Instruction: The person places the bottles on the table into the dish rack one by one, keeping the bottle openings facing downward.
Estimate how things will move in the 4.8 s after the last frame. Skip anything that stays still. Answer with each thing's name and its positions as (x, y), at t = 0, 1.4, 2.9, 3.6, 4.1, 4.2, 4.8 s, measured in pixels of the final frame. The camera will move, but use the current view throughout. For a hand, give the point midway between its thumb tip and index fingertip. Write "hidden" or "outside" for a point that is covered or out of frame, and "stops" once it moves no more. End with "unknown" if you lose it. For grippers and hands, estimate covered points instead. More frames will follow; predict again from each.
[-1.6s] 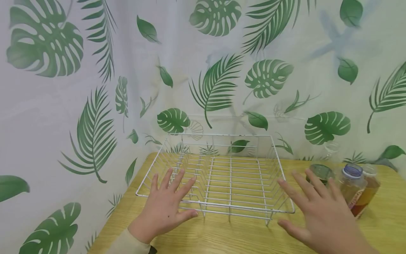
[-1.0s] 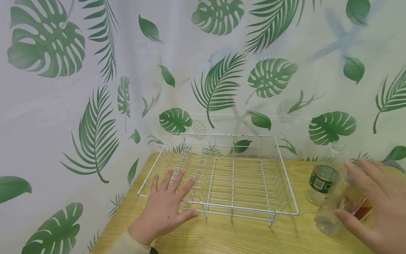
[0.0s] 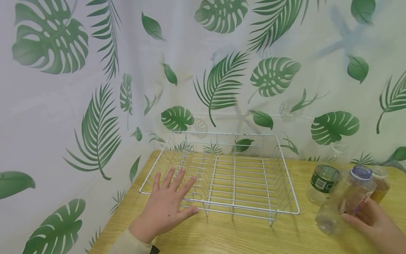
clear Ganten water bottle: (344, 200) (343, 197) (258, 185) (255, 202) (247, 218) (248, 220) (249, 230)
right hand: (338, 194) (323, 203) (280, 192) (271, 204) (261, 211) (260, 213) (259, 218)

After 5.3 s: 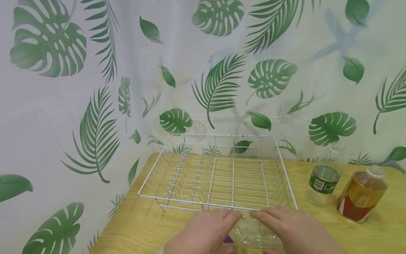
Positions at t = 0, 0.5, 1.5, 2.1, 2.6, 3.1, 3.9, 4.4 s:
clear Ganten water bottle: (246, 234) (244, 225) (248, 199) (261, 220) (263, 223) (263, 223) (271, 219) (276, 216)
left hand: (241, 226) (239, 218) (245, 205) (257, 222) (257, 220) (257, 221) (220, 181) (171, 162)
right hand: (258, 223) (260, 215) (278, 190) (270, 196) (265, 206) (265, 205) (277, 196) (280, 193)

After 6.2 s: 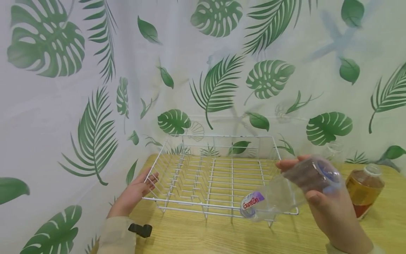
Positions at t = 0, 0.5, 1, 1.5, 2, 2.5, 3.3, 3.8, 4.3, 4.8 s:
clear Ganten water bottle: (287, 191) (272, 160) (230, 134) (204, 129) (197, 134) (195, 136) (195, 136) (195, 137) (194, 140) (193, 141)
right hand: (299, 168) (280, 140) (237, 115) (206, 111) (198, 117) (198, 118) (198, 120) (197, 122) (195, 131) (197, 131)

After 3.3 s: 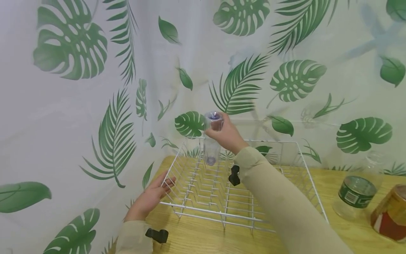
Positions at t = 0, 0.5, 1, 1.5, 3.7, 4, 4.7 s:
red and gold labeled drink bottle: (393, 213) (393, 213) (393, 213) (393, 213) (393, 213) (393, 213) outside
right hand: (216, 123) (215, 125) (212, 134) (215, 134) unknown

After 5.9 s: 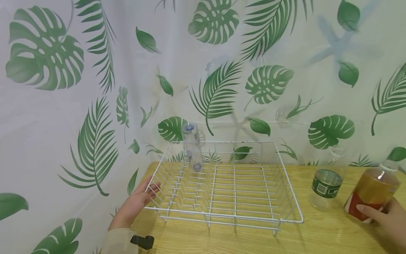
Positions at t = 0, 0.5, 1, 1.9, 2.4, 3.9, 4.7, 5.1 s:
red and gold labeled drink bottle: (372, 192) hidden hidden (256, 230) (247, 240) (250, 223) (264, 233) (266, 235)
left hand: (162, 181) (162, 178) (160, 166) (228, 206) (248, 230) (248, 220) (262, 228) (262, 229)

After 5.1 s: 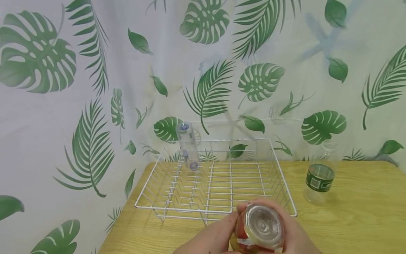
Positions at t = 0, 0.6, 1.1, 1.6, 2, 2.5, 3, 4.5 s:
red and gold labeled drink bottle: (257, 229) (260, 227) (263, 223) (263, 221) (269, 216) (266, 214) (256, 179) (188, 154)
left hand: (255, 224) (238, 208) (190, 175) (167, 172) (162, 174) (160, 177) stops
right hand: (254, 218) (258, 213) (261, 209) (261, 209) (266, 205) (264, 200) (257, 165) (193, 141)

